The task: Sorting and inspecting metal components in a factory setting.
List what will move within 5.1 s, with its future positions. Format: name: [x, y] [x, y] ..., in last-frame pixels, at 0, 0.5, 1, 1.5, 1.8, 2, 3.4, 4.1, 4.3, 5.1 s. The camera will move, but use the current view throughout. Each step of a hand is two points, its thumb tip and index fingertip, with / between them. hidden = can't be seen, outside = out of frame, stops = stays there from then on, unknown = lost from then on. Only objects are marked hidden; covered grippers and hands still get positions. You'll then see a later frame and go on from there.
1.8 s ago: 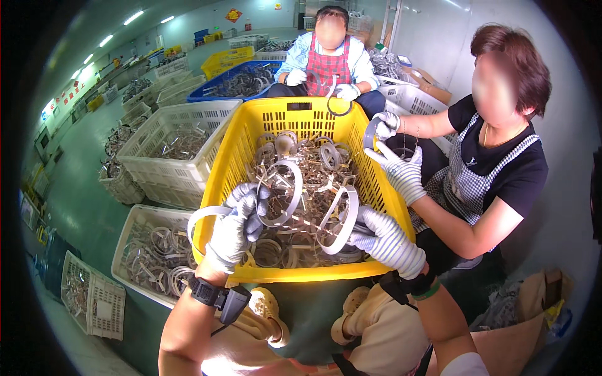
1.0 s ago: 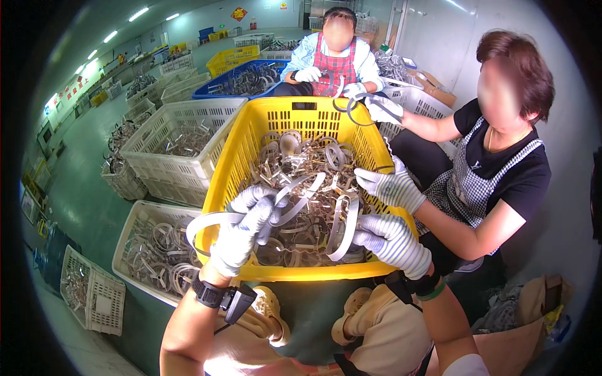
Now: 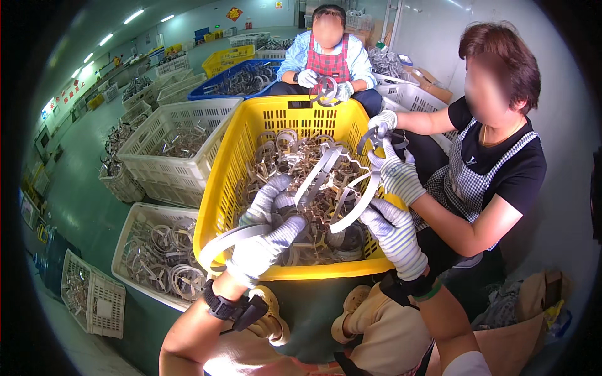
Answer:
metal ring on zigzag wire rack: [354, 201] [348, 205] [348, 207] [344, 204] [344, 208] [348, 207] [340, 207] [340, 203] [339, 202] [370, 244]
silver metal ring: [317, 176] [313, 181] [315, 183] [316, 182] [324, 190] [327, 181] [330, 191] [326, 190] [325, 190] [370, 227]
spare silver metal rings: [232, 244] [240, 255] [243, 255] [242, 254] [226, 248] [236, 245] [245, 249] [240, 263] [240, 264] [282, 251]
left hand: [301, 223]/[286, 180] [302, 221]/[302, 199] [303, 222]/[307, 201] [308, 227]/[310, 207] [280, 205]/[269, 174] [298, 217]/[283, 180] [307, 225]/[301, 202] [308, 225]/[300, 193] [301, 219]/[300, 198] [330, 276]/[336, 271]
right hand: [364, 216]/[360, 206] [359, 220]/[357, 211] [357, 221]/[354, 212] [354, 222]/[352, 211] [358, 217]/[349, 226] [364, 214]/[346, 237] [358, 216]/[337, 231] [345, 228]/[345, 215] [346, 226]/[345, 213] [363, 222]/[339, 207]

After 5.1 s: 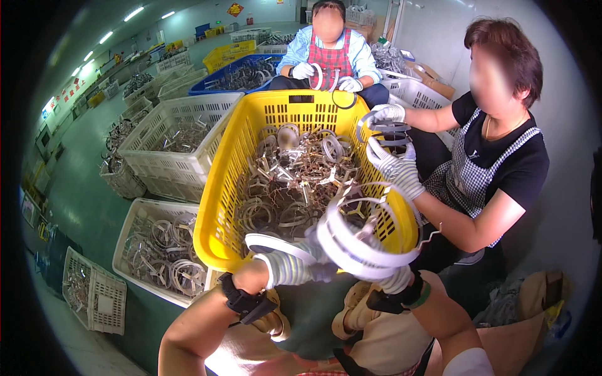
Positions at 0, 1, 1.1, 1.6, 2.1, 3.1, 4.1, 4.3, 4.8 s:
metal ring on zigzag wire rack: [369, 240] [391, 198] [392, 194] [333, 224] [328, 225] [343, 210] [340, 211] [336, 203] [262, 163]
silver metal ring: [369, 223] [409, 184] [407, 177] [315, 214] [307, 216] [324, 196] [322, 194] [324, 182] [258, 135]
silver metal ring: hidden [331, 222] [330, 222] [280, 201] [281, 199] [300, 182] [302, 183] [309, 166] [249, 116]
spare silver metal rings: [279, 248] [234, 253] [235, 254] [209, 234] [209, 236] [221, 229] [223, 235] [215, 234] [218, 219]
left hand: [329, 273]/[335, 268] [313, 250]/[321, 234] [307, 255]/[314, 243] [253, 203]/[267, 203] [256, 206]/[267, 205] [280, 210]/[280, 201] [287, 219]/[290, 203] [281, 208]/[273, 180] [263, 210]/[274, 201]
right hand: [361, 217]/[336, 202] [372, 202]/[358, 197] [362, 199]/[352, 198] [337, 242]/[331, 218] [336, 239]/[333, 223] [350, 221]/[344, 219] [351, 217]/[342, 222] [348, 210]/[335, 210] [329, 198]/[306, 198]

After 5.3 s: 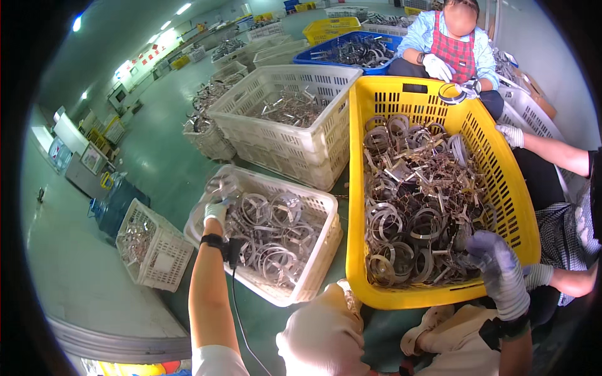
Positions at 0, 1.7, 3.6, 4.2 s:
spare silver metal rings: [205, 214] [506, 371] [401, 221] [395, 213]
three-pronged zigzag wire rack: hidden hidden [460, 172] [514, 233]
right hand: [506, 243]/[484, 238] [557, 69]/[542, 69] [494, 240]/[476, 239] [507, 234]/[493, 243]

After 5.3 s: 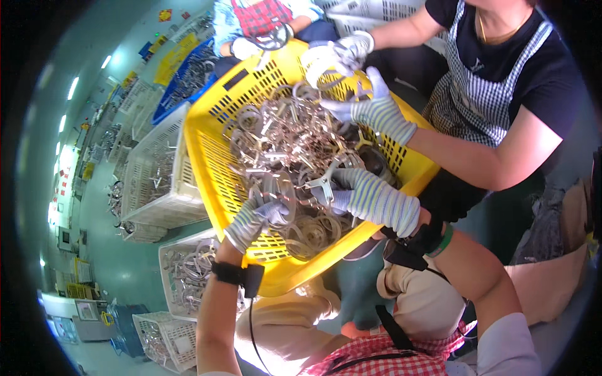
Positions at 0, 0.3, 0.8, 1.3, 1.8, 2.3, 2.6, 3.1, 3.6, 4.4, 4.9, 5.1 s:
spare silver metal rings: [263, 193] [259, 214] [241, 225] [262, 231] [272, 250] [249, 263] [261, 253] [265, 244] [263, 231] [279, 221] hidden hidden
three-pronged zigzag wire rack: [325, 180] [342, 187] [365, 163] [368, 174] [367, 207] [356, 213] [353, 211] [341, 221] [352, 187] [360, 181] [359, 181] [352, 191]
stack of silver metal rings: [280, 197] [283, 197] [312, 145] [331, 184] [333, 210] [308, 243] [313, 242] [304, 232] [333, 192] [338, 183] [335, 181] [327, 189]
left hand: [280, 209]/[282, 198] [309, 230]/[308, 212] [288, 231]/[294, 217] [311, 274]/[311, 257] [326, 278]/[327, 263] [293, 234]/[287, 207] [303, 229]/[301, 202] [279, 195]/[282, 197] [306, 214]/[295, 194] [316, 231]/[313, 217] [303, 221]/[294, 220] [304, 207]/[296, 190]
right hand: [318, 199]/[317, 201] [310, 206]/[305, 197] [335, 174]/[324, 163] [351, 188]/[340, 172] [365, 214]/[345, 213] [348, 257]/[318, 227] [361, 260]/[317, 232] [320, 249]/[304, 237] [344, 211]/[335, 212] [351, 203]/[342, 191] [344, 200]/[337, 183] [338, 210]/[326, 191]

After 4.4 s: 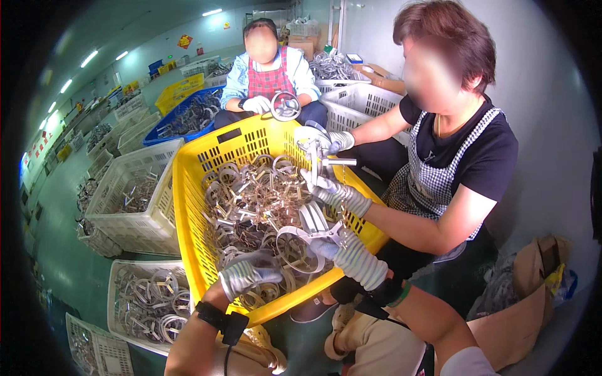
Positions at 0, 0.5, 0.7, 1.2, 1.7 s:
three-pronged zigzag wire rack: [325, 235] [323, 237] [317, 242] [319, 244] [331, 248]
stack of silver metal rings: [306, 235] [303, 234] [296, 239] [291, 234] [278, 270]
left hand: [278, 278]/[276, 267] [264, 271]/[256, 270] [270, 256]/[266, 240] [269, 257]/[254, 217] [265, 251]/[273, 236]
right hand: [315, 251]/[308, 242] [309, 249]/[304, 236] [304, 255]/[296, 240] [315, 260]/[293, 238] [308, 255]/[294, 250]

